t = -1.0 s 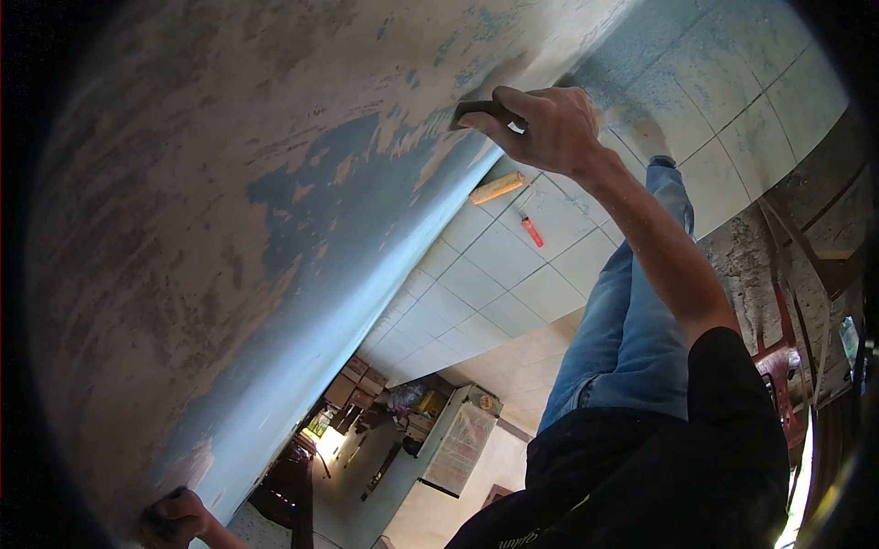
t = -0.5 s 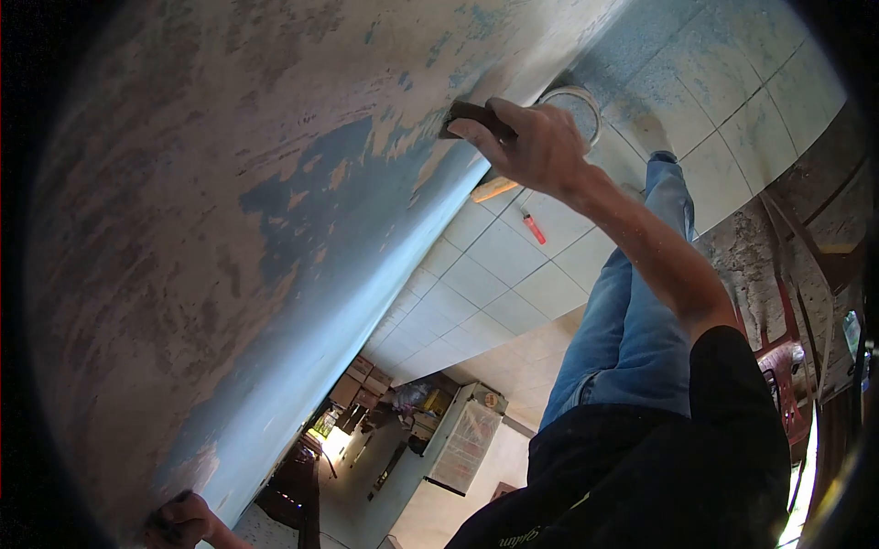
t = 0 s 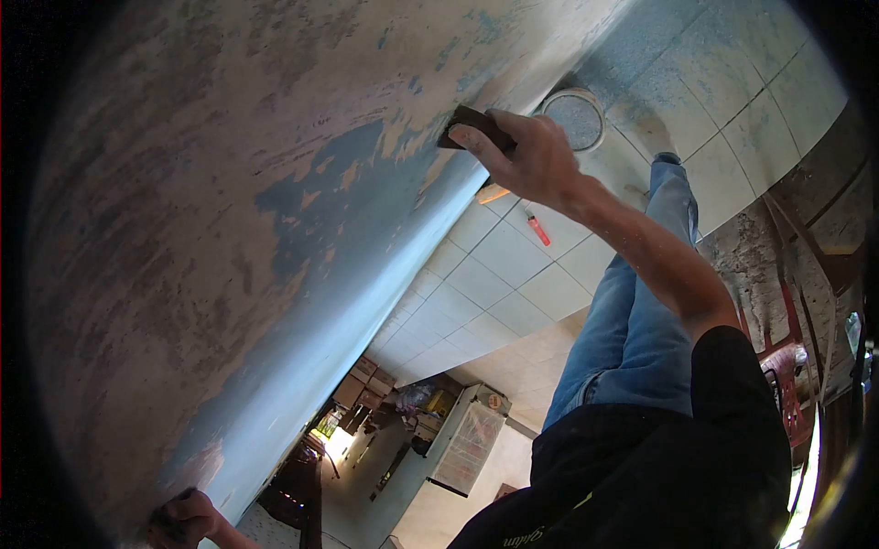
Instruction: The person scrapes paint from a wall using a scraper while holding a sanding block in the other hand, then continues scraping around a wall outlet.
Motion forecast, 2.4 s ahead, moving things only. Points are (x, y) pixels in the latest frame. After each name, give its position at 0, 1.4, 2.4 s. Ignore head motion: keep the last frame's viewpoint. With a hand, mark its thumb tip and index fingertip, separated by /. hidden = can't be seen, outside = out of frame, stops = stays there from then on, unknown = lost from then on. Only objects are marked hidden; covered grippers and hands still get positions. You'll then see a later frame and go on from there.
dark flat paint scraper: (468, 126) (460, 126) (448, 137)
right hand: (459, 140)/(484, 149) (454, 146)/(481, 129) (441, 161)/(485, 158)

